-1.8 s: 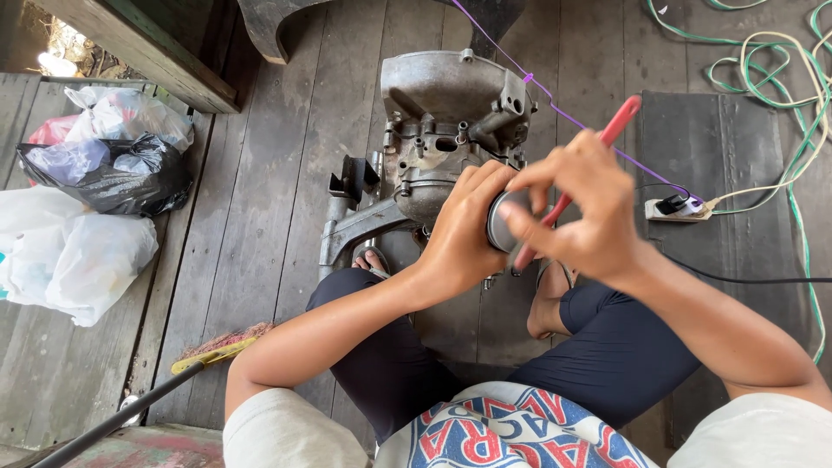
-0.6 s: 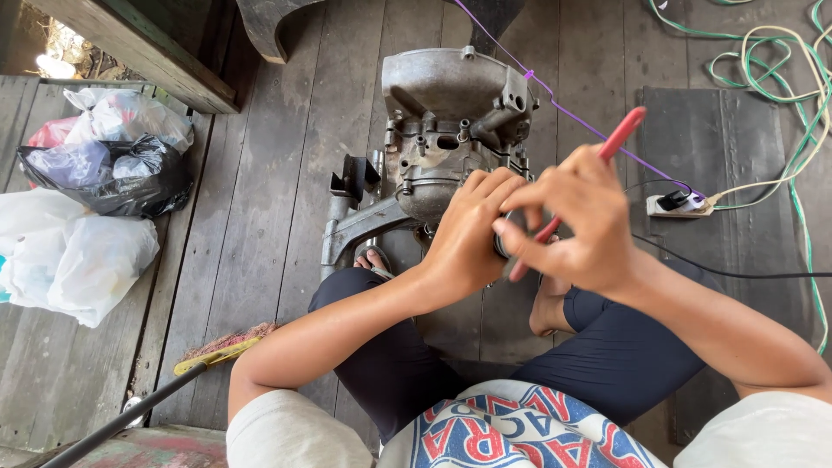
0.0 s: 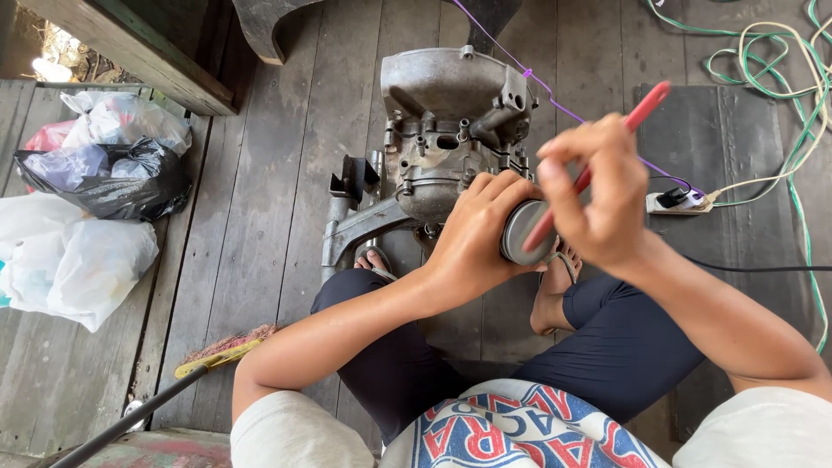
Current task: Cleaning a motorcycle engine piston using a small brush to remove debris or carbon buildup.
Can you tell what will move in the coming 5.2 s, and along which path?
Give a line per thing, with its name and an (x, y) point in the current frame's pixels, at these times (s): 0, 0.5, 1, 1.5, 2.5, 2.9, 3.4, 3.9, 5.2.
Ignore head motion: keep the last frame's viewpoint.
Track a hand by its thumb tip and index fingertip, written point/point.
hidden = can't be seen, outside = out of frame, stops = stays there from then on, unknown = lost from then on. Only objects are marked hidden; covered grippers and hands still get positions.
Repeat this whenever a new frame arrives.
red-handled small brush: (594, 166) (609, 146) (606, 155) (581, 176) (560, 180) (557, 188) (571, 179) (587, 163) (591, 151)
left hand: (537, 272)/(541, 199) (538, 273)/(538, 201) (534, 276)/(539, 206) (532, 274)/(530, 214) (519, 278)/(517, 220) (519, 278)/(518, 221) (521, 280)/(524, 219) (513, 271)/(531, 204) (513, 274)/(533, 206)
right hand: (550, 157)/(547, 153) (551, 140)/(570, 117) (548, 144)/(573, 109) (517, 176)/(541, 132) (510, 181)/(518, 146) (509, 189)/(513, 168) (522, 178)/(525, 161) (538, 165)/(534, 145) (542, 152)/(541, 123)

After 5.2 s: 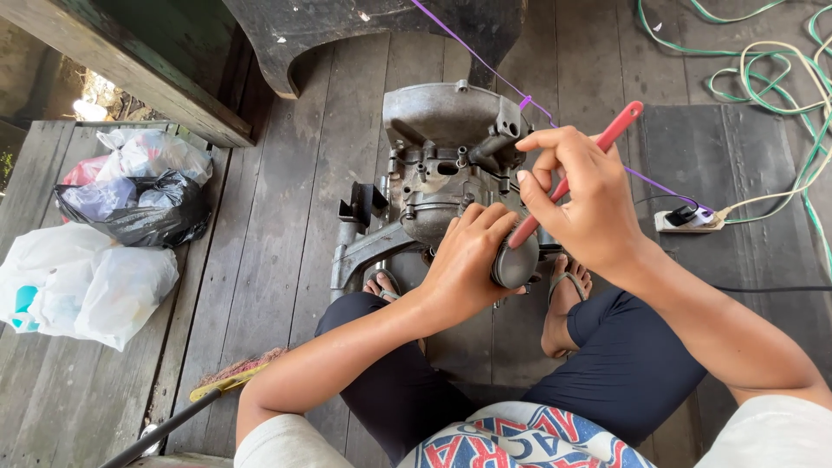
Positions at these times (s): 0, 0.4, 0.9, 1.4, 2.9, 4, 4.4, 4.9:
red-handled small brush: (573, 175) (566, 179) (573, 174) (563, 186) (562, 195) (561, 198) (575, 183) (558, 204)
round grey metal piston: (516, 257) (513, 256) (510, 255) (507, 256) (500, 247) stops
left hand: (512, 294)/(525, 227) (513, 295)/(513, 234) (512, 292)/(512, 232) (511, 294)/(509, 233) (524, 280)/(510, 220) (527, 279)/(513, 213) (522, 283)/(515, 213) (505, 278)/(510, 212)
right hand: (528, 177)/(524, 151) (521, 176)/(513, 157) (526, 174)/(520, 153) (512, 188)/(507, 168) (511, 197)/(508, 171) (518, 193)/(515, 174) (531, 180)/(533, 148) (512, 208)/(508, 182)

